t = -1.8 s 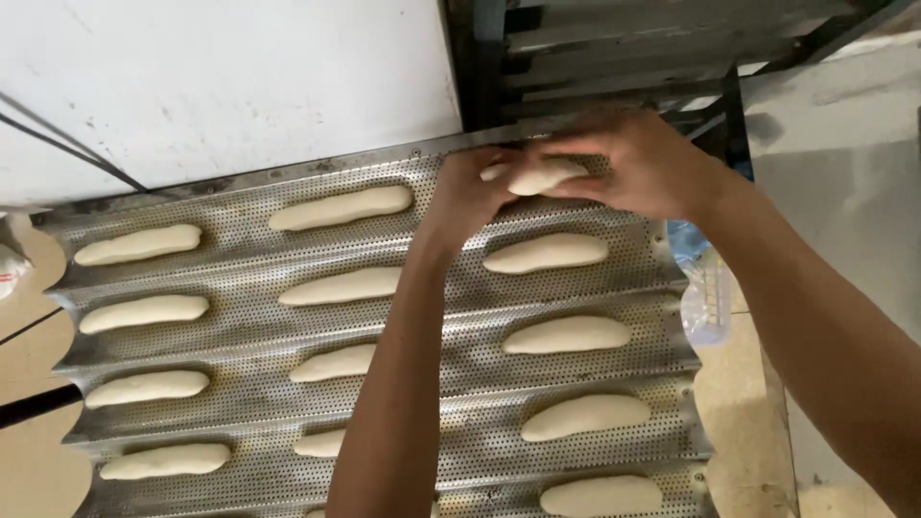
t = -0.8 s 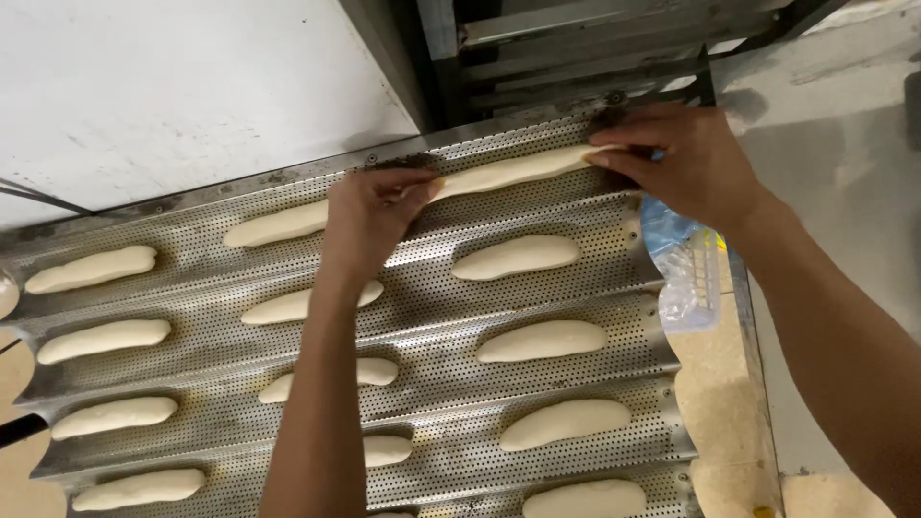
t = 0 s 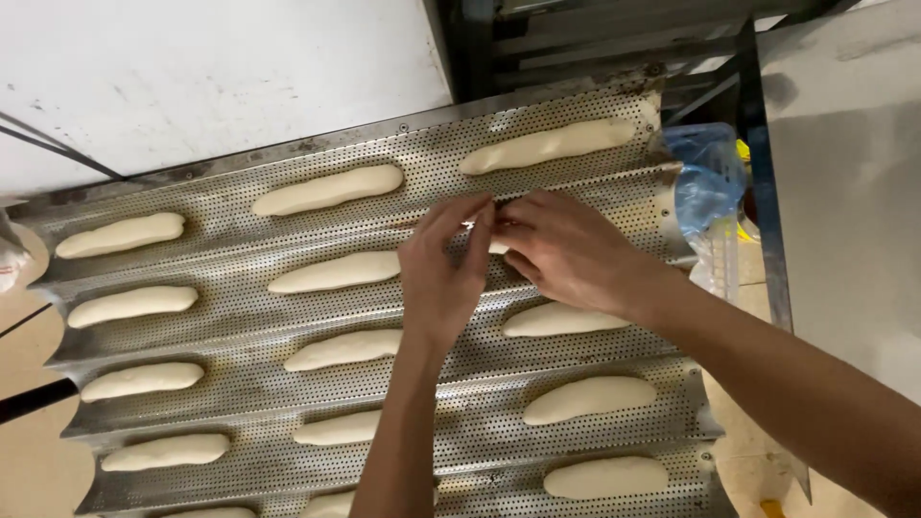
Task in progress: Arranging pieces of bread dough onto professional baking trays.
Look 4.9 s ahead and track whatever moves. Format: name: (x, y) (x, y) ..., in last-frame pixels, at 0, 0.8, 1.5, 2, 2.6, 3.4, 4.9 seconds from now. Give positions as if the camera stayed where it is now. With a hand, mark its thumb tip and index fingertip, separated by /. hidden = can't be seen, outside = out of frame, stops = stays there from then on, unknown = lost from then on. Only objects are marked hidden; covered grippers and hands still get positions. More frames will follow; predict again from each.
bread dough piece: (521, 237) (552, 230) (544, 226) (541, 236) stops
bread dough piece: (589, 399) (589, 399) (589, 399) (589, 399) (589, 399) (589, 399) (571, 358)
left hand: (488, 213)/(489, 192) (507, 236)/(507, 216) (468, 241)/(469, 228) (496, 268)/(493, 244) (564, 304)/(552, 277) (490, 307)/(488, 290) (562, 334)/(554, 301)
right hand: (509, 264)/(497, 239) (610, 229)/(593, 194) (626, 216)/(627, 190) (559, 303)/(544, 280) (591, 314)/(575, 270) (641, 284)/(632, 256) (620, 344)/(602, 303)

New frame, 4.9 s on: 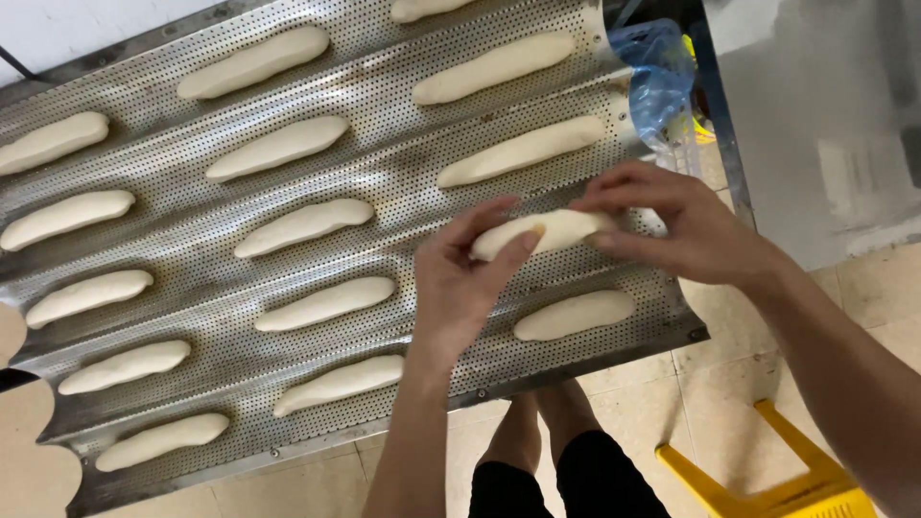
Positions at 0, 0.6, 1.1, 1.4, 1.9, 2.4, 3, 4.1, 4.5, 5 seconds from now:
bread dough piece: (540, 233) (542, 230) (548, 215) (542, 191) (542, 191) (542, 191) (542, 191) (542, 191) hidden hidden
bread dough piece: (574, 315) (574, 315) (574, 315) (541, 310) (585, 307) (575, 299) (559, 300) hidden hidden hidden
left hand: (535, 240)/(525, 213) (481, 252)/(478, 230) (485, 249)/(477, 227) (525, 291)/(524, 269) (574, 303)/(565, 272) (494, 304)/(491, 289) (475, 308)/(468, 294) outside outside outside
right hand: (594, 250)/(573, 213) (626, 221)/(616, 193) (624, 226)/(614, 196) (550, 321)/(530, 295) (616, 304)/(595, 267) (657, 262)/(647, 245) (643, 271)/(636, 256) (401, 405)/(389, 393) outside outside

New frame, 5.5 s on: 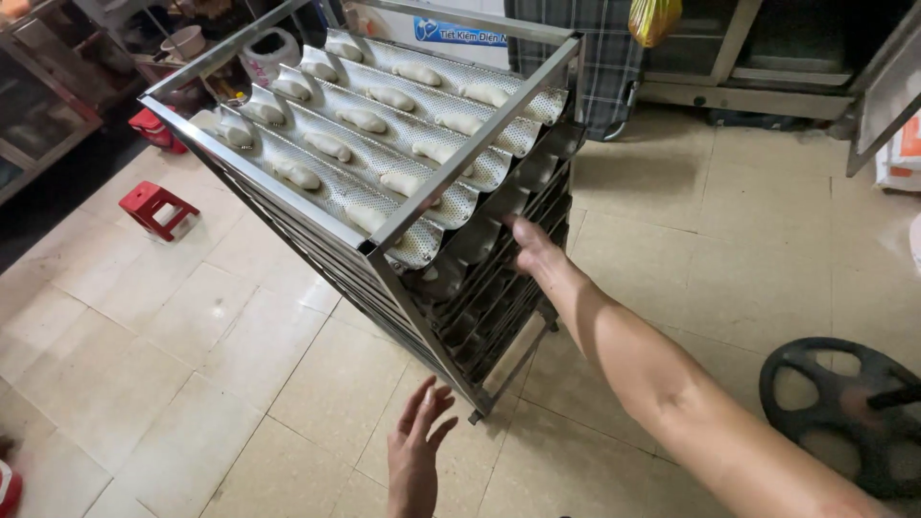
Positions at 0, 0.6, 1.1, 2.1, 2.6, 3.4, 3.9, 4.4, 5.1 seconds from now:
perforated metal baguette tray: (492, 209) (713, 416) outside outside outside stops
bread dough piece: hidden (580, 175) outside outside outside outside outside outside hidden
bread dough piece: hidden (555, 217) outside outside outside outside outside outside outside
bread dough piece: hidden (519, 257) outside outside outside stops
bread dough piece: hidden (479, 299) (841, 365) outside outside stops
bread dough piece: hidden (447, 349) (773, 401) outside outside stops
bread dough piece: hidden (794, 283) outside outside hidden hidden hidden hidden hidden
bread dough piece: hidden (766, 337) outside outside hidden hidden hidden hidden hidden
bread dough piece: hidden (718, 381) outside outside outside stops
bread dough piece: hidden (681, 443) outside outside outside stops
left hand: (429, 392)/(436, 379) (407, 354)/(429, 340) unknown
right hand: (507, 215)/(495, 217) outside outside outside outside outside outside outside outside

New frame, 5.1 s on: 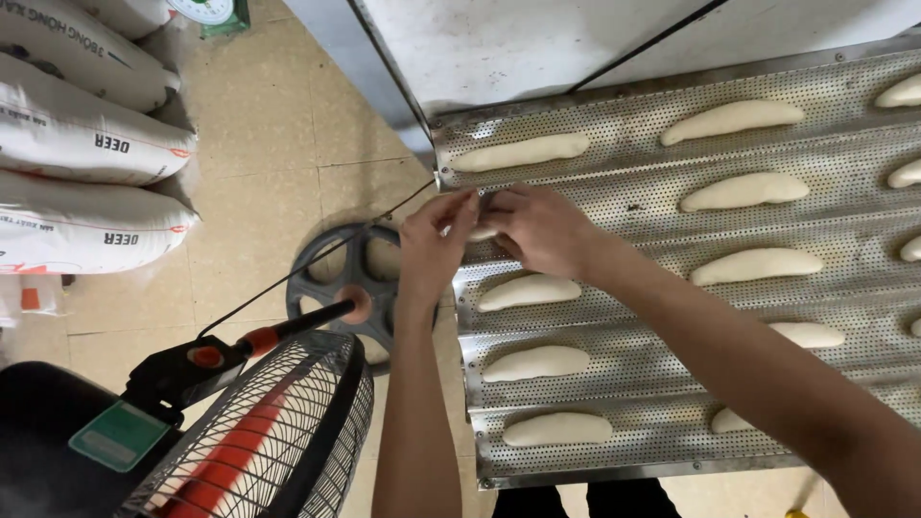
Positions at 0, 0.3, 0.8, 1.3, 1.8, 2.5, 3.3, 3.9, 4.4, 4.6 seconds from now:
bread dough piece: (489, 229) (525, 225) (521, 210) (515, 219) (478, 230) stops
bread dough piece: (528, 292) (528, 292) (528, 292) (528, 292) (528, 292) (511, 281) (501, 277) (485, 289) stops
bread dough piece: (535, 363) (535, 363) (535, 363) (535, 363) (535, 363) (535, 363) (535, 363) (535, 363) (493, 343) (502, 328)
left hand: (474, 200)/(472, 188) (508, 200)/(523, 209) (504, 207)/(505, 195) (474, 223)/(467, 217) (456, 229)/(452, 215) (522, 278)/(515, 260) (467, 276)/(466, 264) (463, 302)/(459, 287) (497, 330)/(495, 318) (501, 318)/(498, 296)
right hand: (495, 239)/(481, 227) (522, 246)/(506, 216) (546, 217)/(541, 191) (573, 222)/(570, 199) (532, 259)/(522, 237) (540, 295)/(530, 260) (575, 270)/(572, 249) (502, 341)/(494, 318) (521, 351)/(508, 316) (538, 336)/(527, 301)

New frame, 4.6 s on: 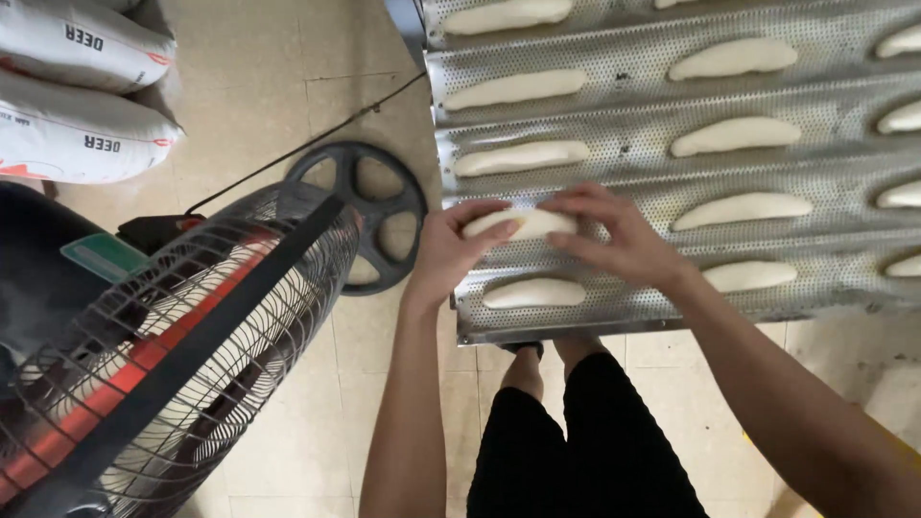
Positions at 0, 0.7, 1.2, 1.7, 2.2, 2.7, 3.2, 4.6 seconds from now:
bread dough piece: (521, 224) (533, 227) (550, 73) stops
bread dough piece: (534, 294) (534, 294) (534, 294) (536, 284) (543, 283) (548, 267) (577, 110) (577, 110)
left hand: (514, 227)/(509, 209) (477, 227)/(475, 218) (482, 233)/(477, 219) (519, 255)/(524, 253) (512, 256)/(514, 242) (473, 260)/(473, 250) (476, 265)/(474, 256) outside
right hand: (550, 247)/(540, 213) (602, 224)/(600, 204) (563, 250)/(563, 225) (534, 288)/(520, 256) (561, 265)/(549, 238) (596, 257)/(597, 234) (610, 242)/(603, 226) outside

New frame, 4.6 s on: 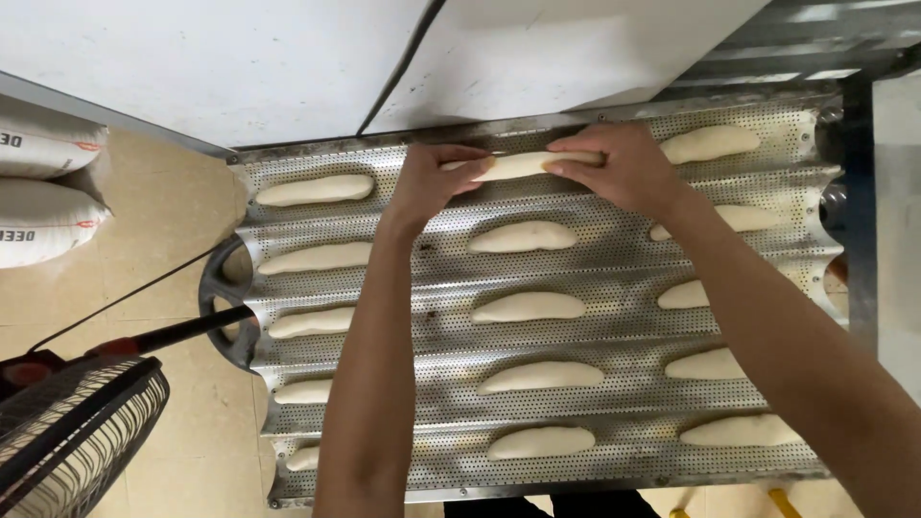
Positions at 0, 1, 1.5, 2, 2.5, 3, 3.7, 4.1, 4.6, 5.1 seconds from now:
bread dough piece: (521, 164) (503, 173) stops
bread dough piece: (522, 237) (522, 241) (519, 233) (512, 238) (506, 238) (495, 245) stops
bread dough piece: (528, 307) (528, 307) (528, 307) (528, 307) (528, 307) (513, 304) (518, 297) (512, 295) (506, 286) (506, 286)
bread dough piece: (541, 376) (541, 376) (541, 376) (541, 376) (541, 376) (541, 376) (541, 376) (541, 376) (497, 361) (524, 345)
left hand: (492, 161)/(487, 155) (518, 228)/(516, 229) (497, 230)/(494, 219) (457, 231)/(458, 223) (457, 246)/(453, 234) (497, 284)/(503, 289) (484, 296)/(479, 284) (463, 296)/(451, 283) (477, 333)/(477, 318) (522, 339)/(519, 318)
right hand: (554, 171)/(551, 148) (530, 262)/(519, 226) (541, 238)/(537, 211) (571, 241)/(570, 215) (563, 251)/(561, 229) (511, 326)/(498, 297) (562, 298)/(559, 277) (573, 297)/(574, 277) (502, 365)/(492, 342) (549, 348)/(541, 316)

